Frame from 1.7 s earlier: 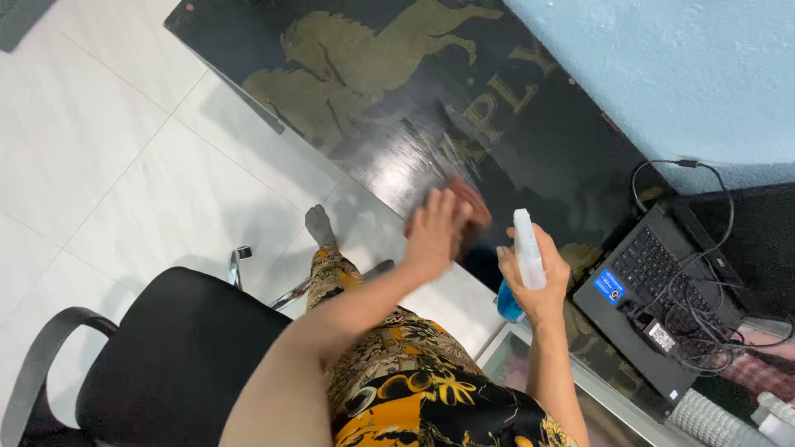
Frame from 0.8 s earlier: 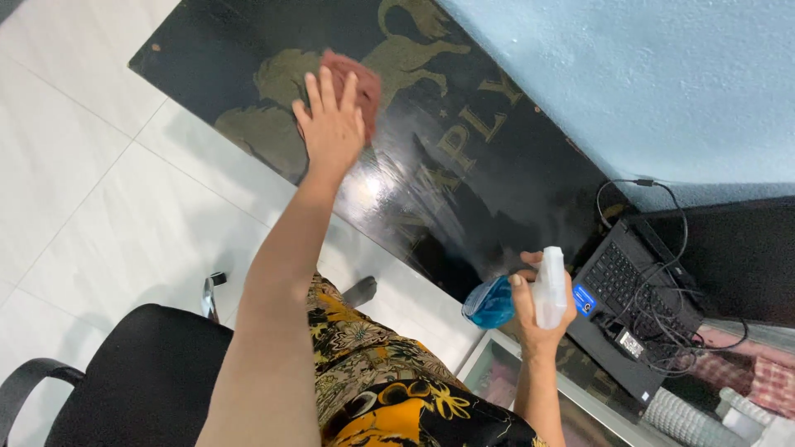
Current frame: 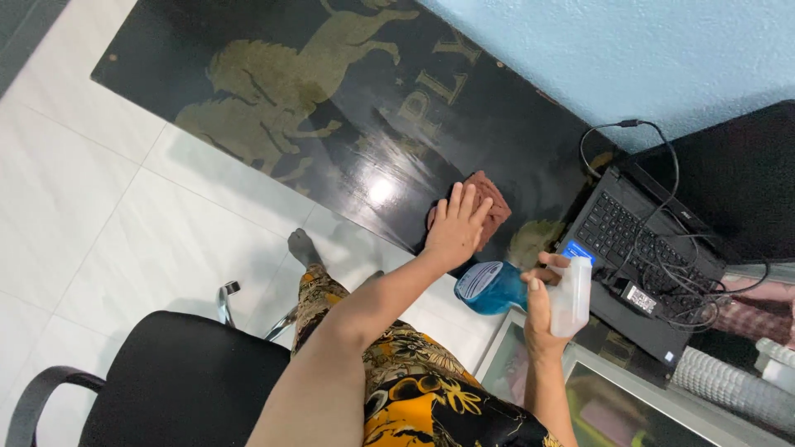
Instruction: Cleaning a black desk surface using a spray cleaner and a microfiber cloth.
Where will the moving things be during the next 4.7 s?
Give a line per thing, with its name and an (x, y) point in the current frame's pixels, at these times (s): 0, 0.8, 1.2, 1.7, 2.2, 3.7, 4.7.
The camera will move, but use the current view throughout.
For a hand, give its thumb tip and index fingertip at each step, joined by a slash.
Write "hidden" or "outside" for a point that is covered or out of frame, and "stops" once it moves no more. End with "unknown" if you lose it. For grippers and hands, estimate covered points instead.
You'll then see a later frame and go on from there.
reddish-brown microfiber cloth: (475, 209) (353, 97) (484, 175) (546, 217) (412, 104) (446, 115) (583, 175)
blue spray bottle with white trigger: (522, 291) (562, 302) (568, 320) (574, 329) (556, 303) (589, 327) (585, 325)
left hand: (476, 227)/(485, 196) (367, 110)/(352, 76) (486, 200)/(494, 165) (539, 237)/(563, 210) (417, 126)/(415, 90) (450, 140)/(454, 106) (577, 197)/(594, 165)
right hand: (535, 281)/(558, 257) (566, 279)/(592, 259) (568, 298)/(598, 279) (581, 308)/(610, 284) (537, 278)/(564, 251) (583, 302)/(609, 276) (587, 305)/(608, 273)

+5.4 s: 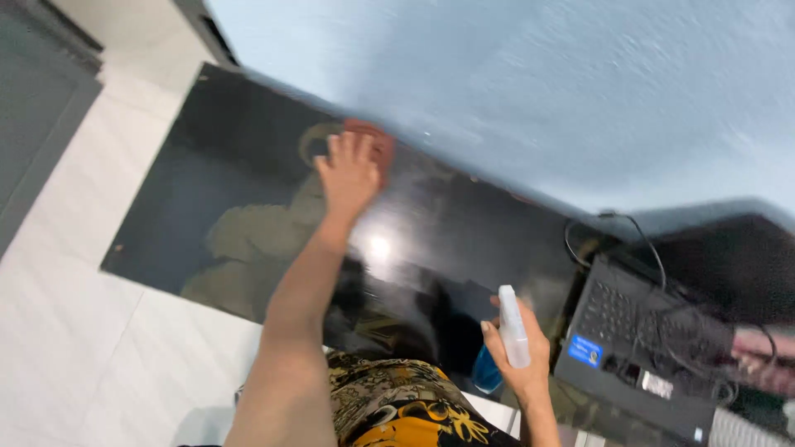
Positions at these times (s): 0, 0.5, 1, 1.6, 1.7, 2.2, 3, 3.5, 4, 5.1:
reddish-brown microfiber cloth: (364, 149) (186, 128) (208, 94) (230, 116) (232, 119) (198, 131) (189, 192) (301, 135) (499, 222) (401, 171)
blue spray bottle with white trigger: (499, 349) (419, 323) (406, 318) (405, 323) (410, 324) (409, 329) (415, 336) (435, 329) (494, 349) (524, 331)
left hand: (370, 165)/(364, 135) (204, 133)/(174, 110) (227, 102)/(202, 74) (250, 129)/(229, 99) (250, 131)/(230, 101) (210, 138)/(185, 111) (209, 202)/(175, 176) (321, 152)/(300, 118) (498, 244)/(509, 210) (410, 192)/(406, 156)
right hand: (486, 327)/(500, 299) (414, 305)/(431, 278) (402, 304)/(418, 276) (392, 306)/(409, 272) (396, 307)/(408, 276) (390, 317)/(400, 282) (391, 325)/(404, 288) (417, 311)/(430, 278) (481, 324)/(502, 296) (501, 318)/(527, 290)

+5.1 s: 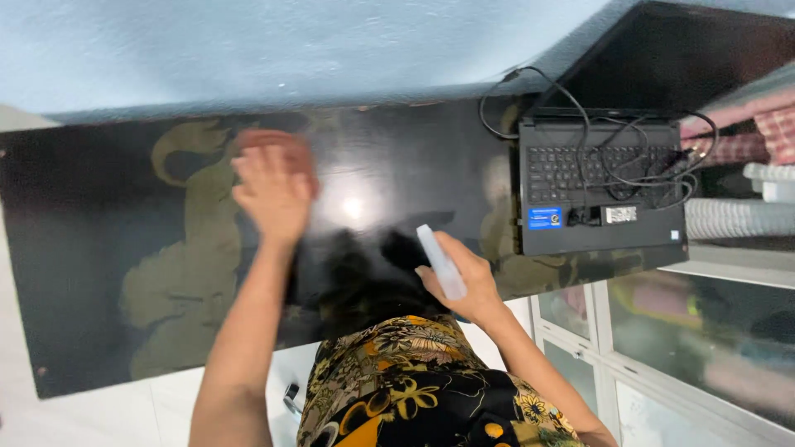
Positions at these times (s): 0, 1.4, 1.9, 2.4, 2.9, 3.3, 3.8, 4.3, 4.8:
reddish-brown microfiber cloth: (276, 164) (26, 275) (249, 217) (195, 275) (32, 227) (67, 242) (159, 312) (85, 232) (49, 181)
blue spray bottle with white trigger: (445, 273) (430, 296) (378, 315) (273, 327) (186, 332) (168, 334) (187, 341) (210, 344) (246, 330)
left hand: (299, 178)/(270, 146) (53, 275)/outside (268, 228)/(235, 205) (212, 276)/(180, 261) (56, 224)/(2, 216) (92, 244)/(42, 237) (183, 314)/(145, 304) (113, 231)/(69, 218) (76, 182)/(28, 166)
right hand: (421, 271)/(432, 233) (402, 287)/(412, 253) (352, 307)/(348, 273) (259, 323)/(249, 287) (176, 331)/(157, 298) (158, 341)/(126, 308) (175, 339)/(152, 310) (197, 340)/(180, 307) (231, 322)/(221, 288)

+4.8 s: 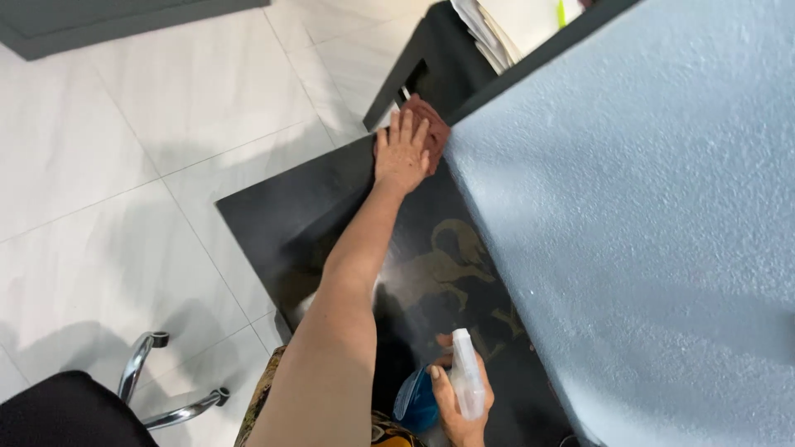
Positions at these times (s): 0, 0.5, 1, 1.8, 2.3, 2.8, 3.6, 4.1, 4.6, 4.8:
reddish-brown microfiber cloth: (416, 134) (376, 184) (309, 251) (293, 167) (281, 155) (280, 162) (274, 165) (340, 248) (321, 118) (317, 107)
blue spray bottle with white trigger: (439, 387) (420, 364) (401, 363) (398, 348) (393, 335) (392, 331) (392, 329) (388, 335) (401, 328) (401, 326)
left hand: (425, 151)/(422, 117) (385, 204)/(380, 172) (315, 254)/(296, 240) (305, 179)/(293, 150) (289, 170)/(277, 147) (297, 192)/(284, 169) (286, 176)/(266, 169) (351, 279)/(344, 251) (337, 144)/(324, 113) (333, 129)/(320, 97)
right hand: (435, 369)/(452, 339) (400, 348)/(413, 314) (377, 346)/(386, 313) (375, 333)/(385, 301) (371, 326)/(385, 288) (369, 323)/(380, 289) (370, 319)/(381, 285) (367, 327)/(377, 293) (376, 318)/(394, 282) (378, 316)/(395, 281)

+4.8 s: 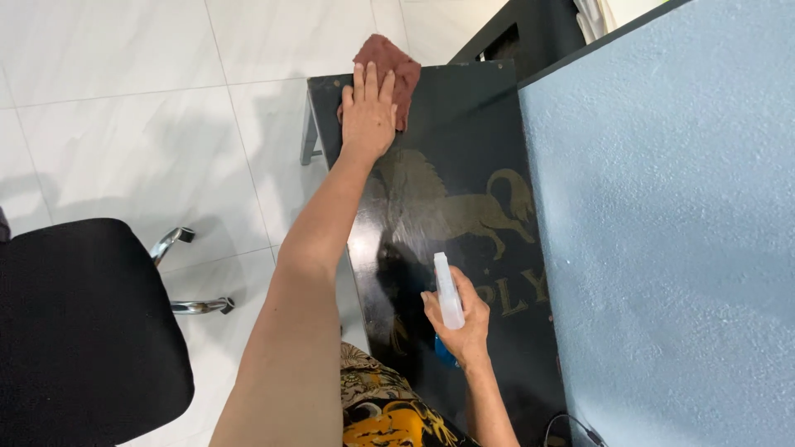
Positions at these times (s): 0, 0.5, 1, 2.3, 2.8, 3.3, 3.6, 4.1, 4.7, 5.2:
reddish-brown microfiber cloth: (383, 81) (371, 189) (369, 183) (366, 225) (345, 167) (349, 165) (359, 232) (419, 387) outside (421, 362)
blue spray bottle with white trigger: (447, 310) (453, 341) (423, 334) outside (391, 426) (520, 430) outside outside stops
left hand: (394, 106)/(387, 71) (378, 218)/(372, 188) (378, 210)/(370, 179) (379, 250)/(365, 221) (360, 192)/(341, 160) (361, 181)/(355, 165) (367, 235)/(369, 227) (395, 406)/(428, 371) (390, 430)/(411, 352) (392, 344)/(375, 333)
right hand: (425, 298)/(445, 267) (414, 305)/(431, 274) (411, 312)/(426, 278) (403, 349)/(420, 314) (399, 357)/(414, 322) (528, 320)/(547, 297) (529, 346)/(578, 317) (428, 412)/(456, 381) (442, 433)/(445, 419) (445, 364)/(454, 354)

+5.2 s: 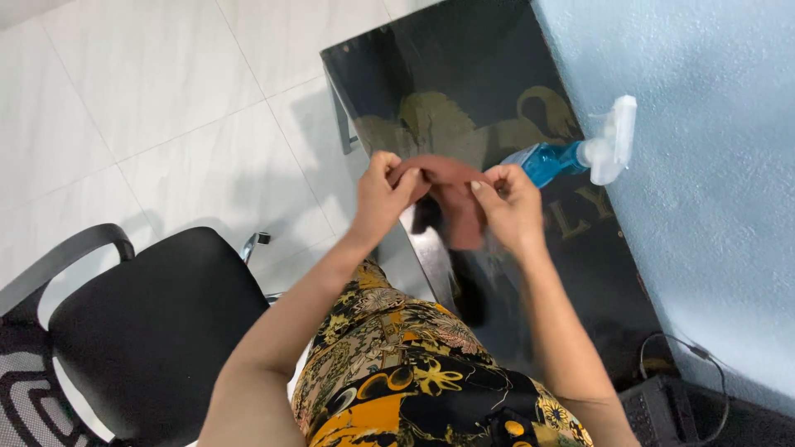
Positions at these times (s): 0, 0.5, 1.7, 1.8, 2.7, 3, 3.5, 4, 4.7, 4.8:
reddish-brown microfiber cloth: (450, 191) (434, 178) (488, 56) (476, 74) (367, 105) (372, 143) (391, 43) (390, 100) (397, 170) (407, 149)
blue spray bottle with white trigger: (562, 158) (562, 158) (627, 74) (609, 76) (542, 117) (506, 193) (512, 176) (538, 204) (545, 208) (546, 199)
left hand: (421, 175)/(404, 172) (440, 204)/(442, 182) (514, 85)/(515, 42) (503, 103)/(510, 61) (402, 128)/(388, 89) (407, 165)/(396, 127) (430, 66)/(418, 22) (424, 127)/(418, 88) (430, 190)/(423, 154) (439, 171)/(431, 135)
right hand: (473, 188)/(480, 181) (524, 255)/(535, 241) (552, 212)/(582, 192) (556, 209)/(583, 188) (519, 205)/(536, 193) (475, 239)/(492, 212) (472, 231)/(481, 210) (471, 238)/(483, 212) (479, 239)/(492, 212) (480, 238)/(491, 213)

